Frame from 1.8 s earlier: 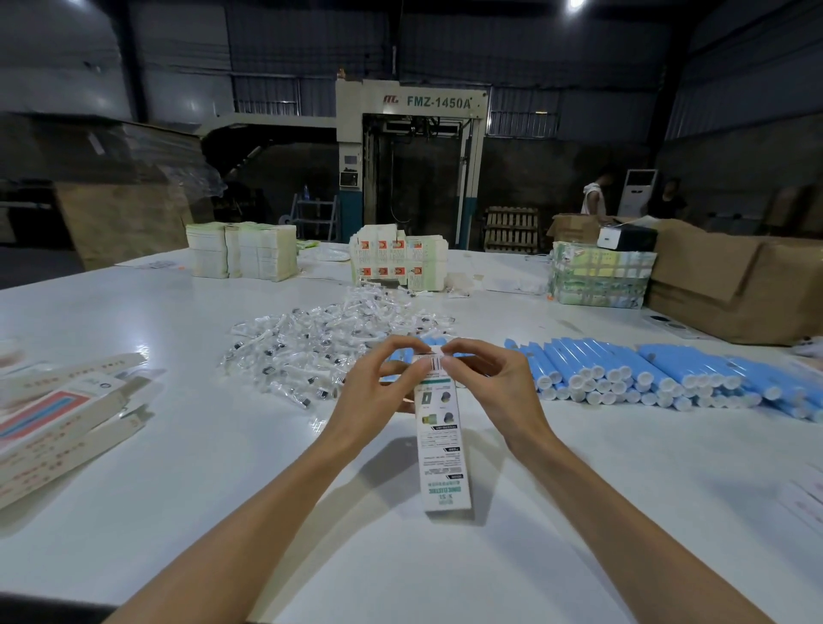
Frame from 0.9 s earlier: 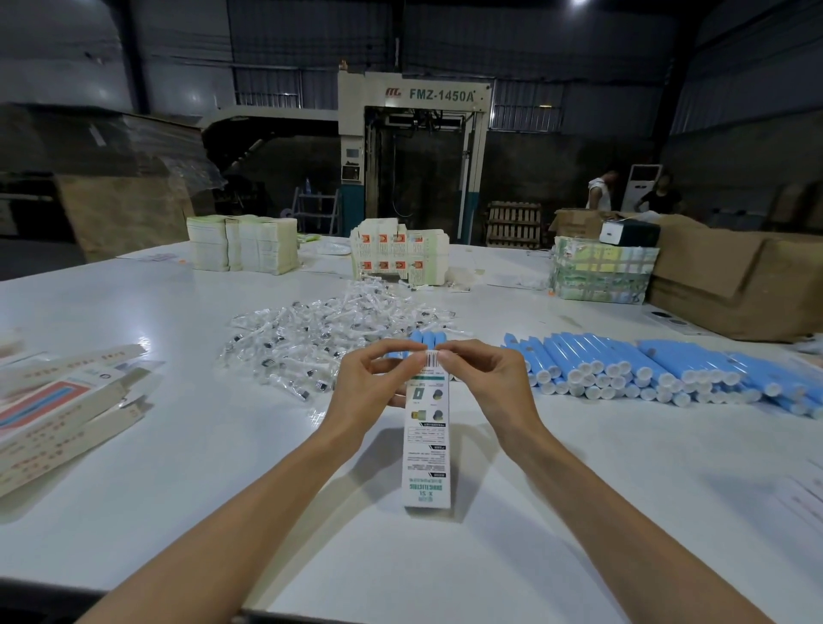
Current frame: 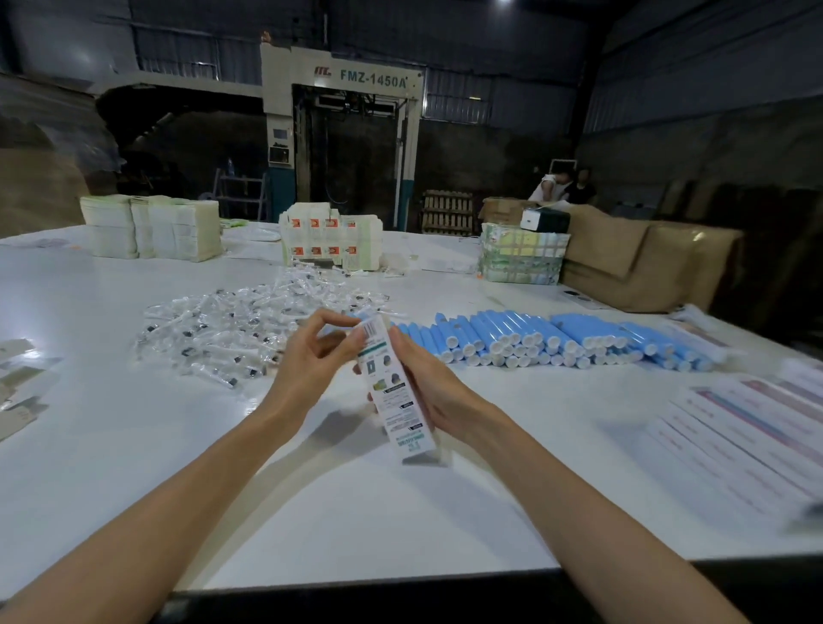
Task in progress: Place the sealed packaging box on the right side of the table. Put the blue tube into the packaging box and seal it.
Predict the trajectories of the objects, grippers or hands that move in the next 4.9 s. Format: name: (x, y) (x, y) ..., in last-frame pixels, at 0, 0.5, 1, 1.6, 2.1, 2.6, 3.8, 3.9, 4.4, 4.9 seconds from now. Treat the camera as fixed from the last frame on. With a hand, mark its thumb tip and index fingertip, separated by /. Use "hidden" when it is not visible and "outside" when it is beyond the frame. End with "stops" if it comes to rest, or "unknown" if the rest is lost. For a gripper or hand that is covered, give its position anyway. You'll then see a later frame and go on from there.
white printed packaging box: (392, 389) (613, 347) outside (822, 421) (771, 423) hidden hidden hidden hidden hidden
white printed packaging box: outside outside outside outside outside outside (307, 331) (321, 337) (324, 356) (332, 356)
left hand: (360, 332)/(354, 332) (405, 408)/(410, 369) (397, 403)/(411, 393) (393, 402)/(409, 398) (333, 375)/(348, 376) (279, 367)/(285, 360) (315, 309)/(312, 310) (329, 319)/(327, 318) (338, 334)/(336, 335) (342, 338)/(342, 328)
right hand: (388, 327)/(362, 337) (562, 311)/(555, 303) (770, 370)/(791, 348) (699, 341)/(716, 338) (372, 337)/(383, 358) (344, 368)/(355, 387) (359, 360)/(358, 378) (371, 351)/(367, 368) (380, 312)/(389, 317) (374, 330)/(376, 332)

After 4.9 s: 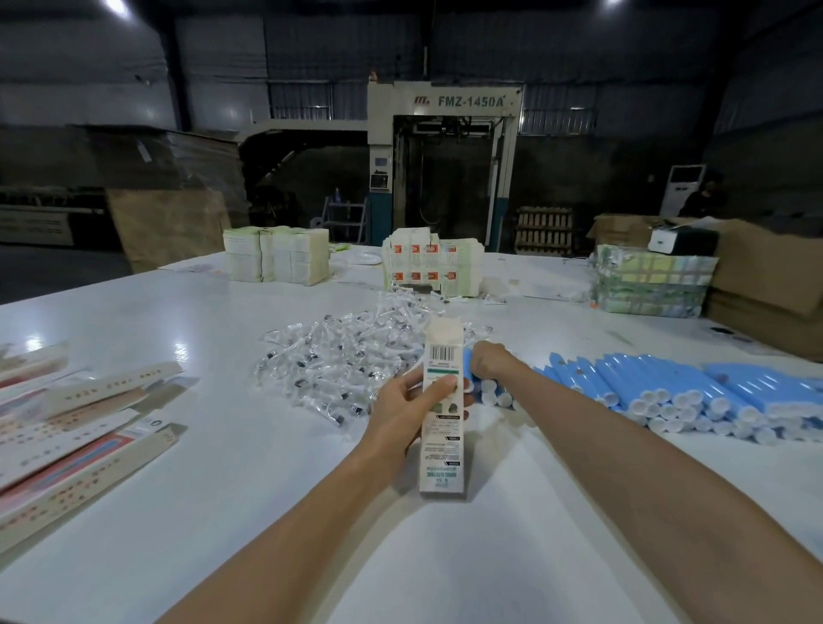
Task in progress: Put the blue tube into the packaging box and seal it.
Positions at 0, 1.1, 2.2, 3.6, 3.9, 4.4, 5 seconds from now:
white printed packaging box: (444, 412) (454, 432) (378, 403) (471, 429) (470, 429) (479, 431) (494, 444)
blue tube with white cap: (473, 368) (493, 302) hidden hidden hidden hidden hidden
applicator in clear wrapper: hidden hidden (398, 343) (486, 329) (485, 336) hidden hidden
left hand: (450, 385)/(449, 372) (466, 391)/(463, 377) (368, 364)/(372, 370) (478, 400)/(477, 379) (476, 399)/(477, 374) (480, 399)/(482, 378) (495, 403)/(474, 345)
right hand: (478, 368)/(480, 370) (484, 304)/(514, 255) (407, 350)/(393, 336) (488, 315)/(492, 303) (489, 325)/(488, 321) (506, 351)/(507, 328) (497, 385)/(494, 360)

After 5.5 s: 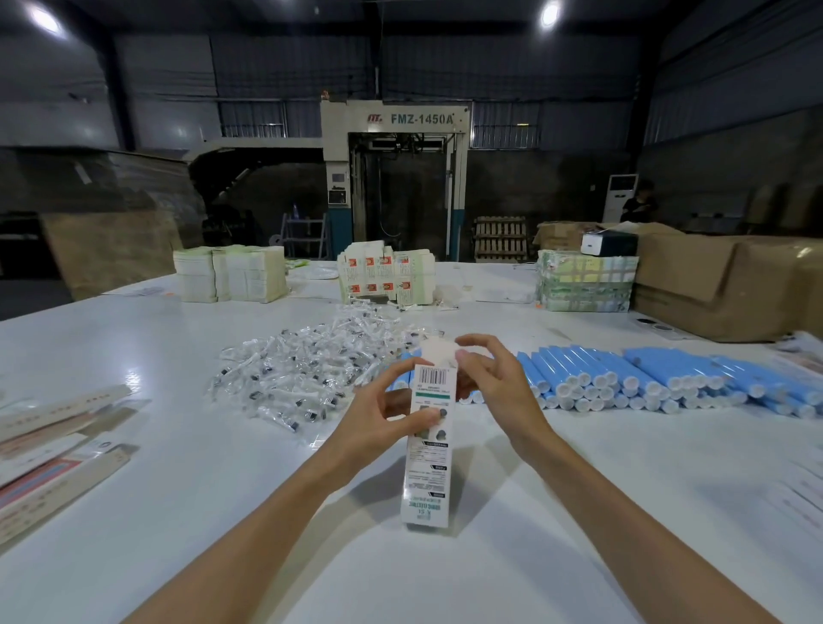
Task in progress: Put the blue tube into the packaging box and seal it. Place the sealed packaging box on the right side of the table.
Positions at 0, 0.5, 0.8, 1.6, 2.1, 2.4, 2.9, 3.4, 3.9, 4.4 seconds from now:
white printed packaging box: (430, 444) (433, 450) (432, 451) (432, 464) (434, 460) (432, 461) (435, 459) (443, 437) (708, 421) outside
left hand: (438, 410)/(428, 361) (440, 416)/(432, 372) (442, 415)/(435, 370) (435, 389)/(433, 364) (429, 379)/(424, 363) (426, 380)/(421, 370) (424, 380)/(422, 376) (405, 375)/(403, 371) (452, 448)/(473, 441) (467, 477)/(492, 480)
right hand: (459, 351)/(454, 346) (457, 360)/(454, 360) (453, 349)/(452, 359) (441, 375)/(439, 377) (437, 375)/(430, 367) (438, 377)/(427, 371) (440, 374)/(430, 370) (436, 384)/(416, 402) (637, 382)/(655, 375) (752, 475)/(783, 459)

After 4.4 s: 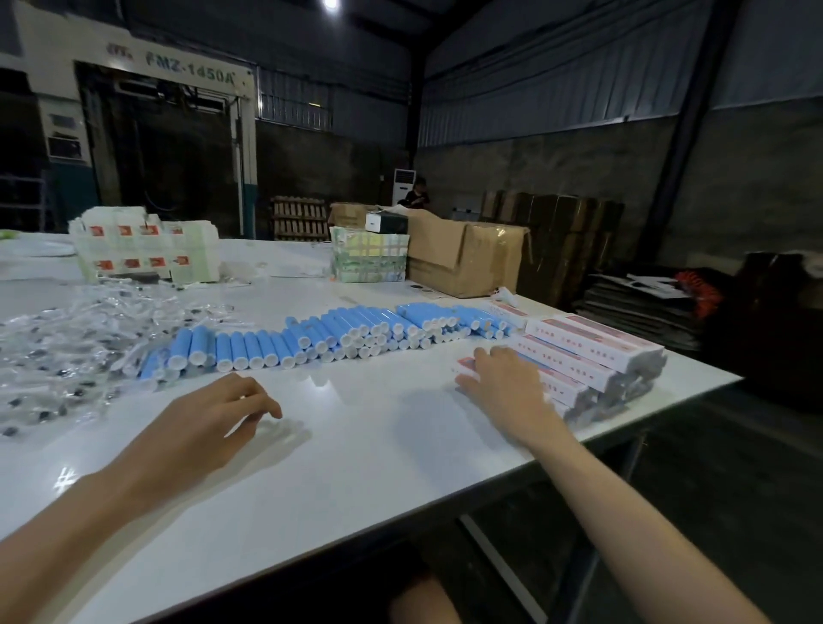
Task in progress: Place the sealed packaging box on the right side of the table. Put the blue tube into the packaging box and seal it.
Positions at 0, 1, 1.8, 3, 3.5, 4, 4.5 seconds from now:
white printed packaging box: (508, 390) (479, 393) stops
white printed packaging box: hidden hidden outside (110, 363) (98, 375) (121, 365) (130, 373)
blue tube with white cap: hidden hidden hidden (197, 343) (200, 345) (220, 271) (174, 274)
left hand: (255, 425)/(278, 419) (223, 401)/(240, 398) outside (108, 335)/(148, 353) (107, 353)/(143, 360) (143, 351)/(150, 341) (151, 350)/(158, 344)
right hand: (459, 370)/(475, 357) (324, 343)/(332, 354) (203, 398)/(223, 415) (230, 338)/(228, 351) (202, 339)/(202, 341) (221, 264)/(219, 271) (160, 281)/(182, 228)

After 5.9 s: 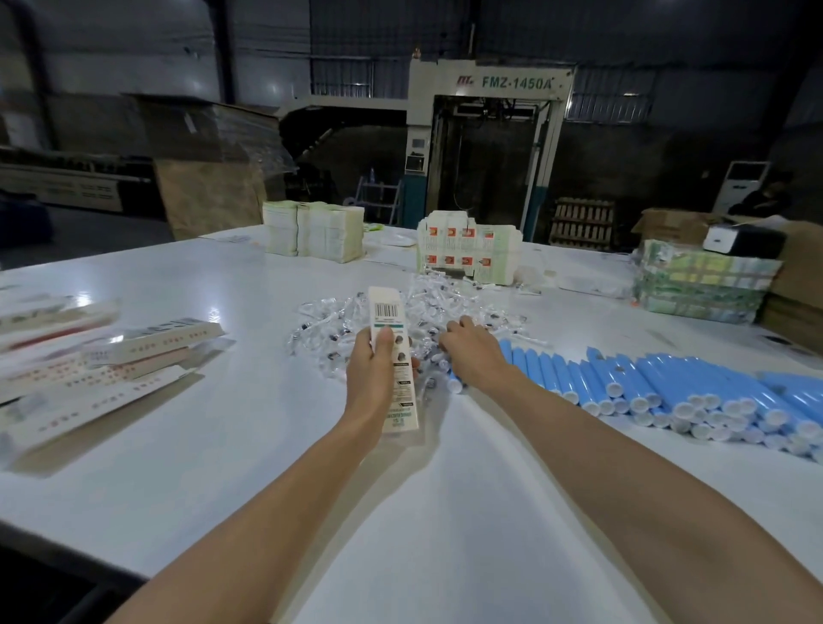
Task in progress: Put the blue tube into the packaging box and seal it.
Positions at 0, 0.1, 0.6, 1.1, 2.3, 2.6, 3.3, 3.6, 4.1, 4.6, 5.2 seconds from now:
white printed packaging box: (393, 362) (397, 362) (453, 380) (491, 417) (516, 412) (541, 413) (540, 444) stops
applicator in clear wrapper: (450, 332) (448, 332) (516, 323) (528, 307) hidden hidden hidden hidden hidden hidden hidden
left hand: (382, 329)/(394, 330) (386, 329)/(397, 331) (454, 352)/(458, 344) (499, 380)/(498, 366) (531, 379)/(498, 320) (554, 380)/(543, 328) (559, 401)/(550, 350) (559, 406)/(550, 355) (560, 402)/(550, 353) (568, 417)/(540, 347) (534, 367)/(534, 354)
right hand: (466, 357)/(451, 349) (465, 356)/(449, 346) (549, 326)/(531, 318) (541, 298)/(551, 275) (534, 372)/(548, 329) (558, 372)/(565, 337) (586, 351)/(577, 350) (584, 359)/(582, 359) (577, 349)/(575, 357) (576, 365)/(572, 368) (557, 372)/(550, 358)

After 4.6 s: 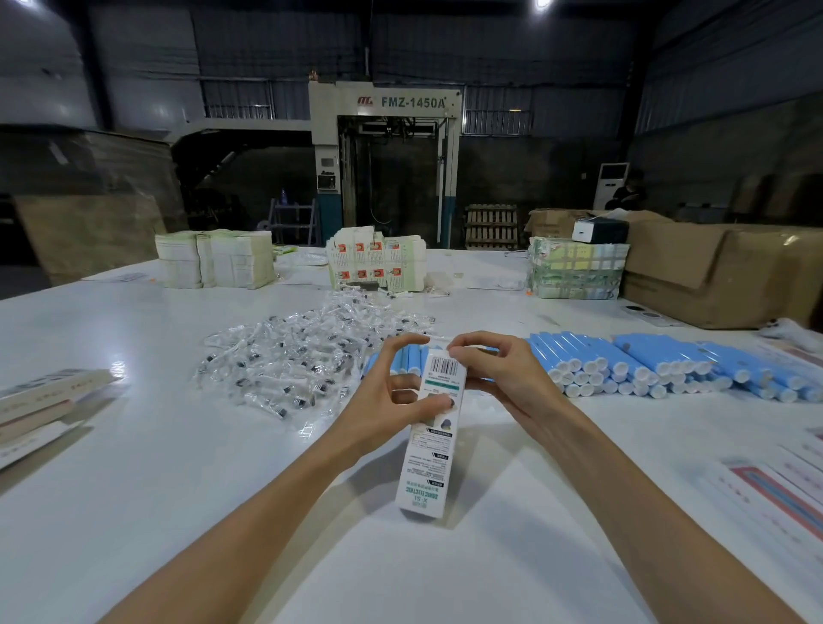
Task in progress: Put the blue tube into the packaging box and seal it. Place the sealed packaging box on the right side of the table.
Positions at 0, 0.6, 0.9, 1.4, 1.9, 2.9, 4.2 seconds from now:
white printed packaging box: (432, 432) (432, 430) (434, 434) (432, 404) (525, 406) (763, 504) hidden
left hand: (449, 396)/(424, 341) (417, 359)/(419, 347) (419, 359)/(420, 355) (397, 353)/(399, 347) (437, 396)/(444, 379) (441, 420)/(463, 419) (64, 383)/(33, 370)
right hand: (452, 351)/(451, 354) (438, 360)/(431, 348) (437, 361)/(430, 354) (436, 358)/(403, 378) (514, 400)/(513, 386) (660, 429)/(681, 426) (423, 411)/(433, 431)

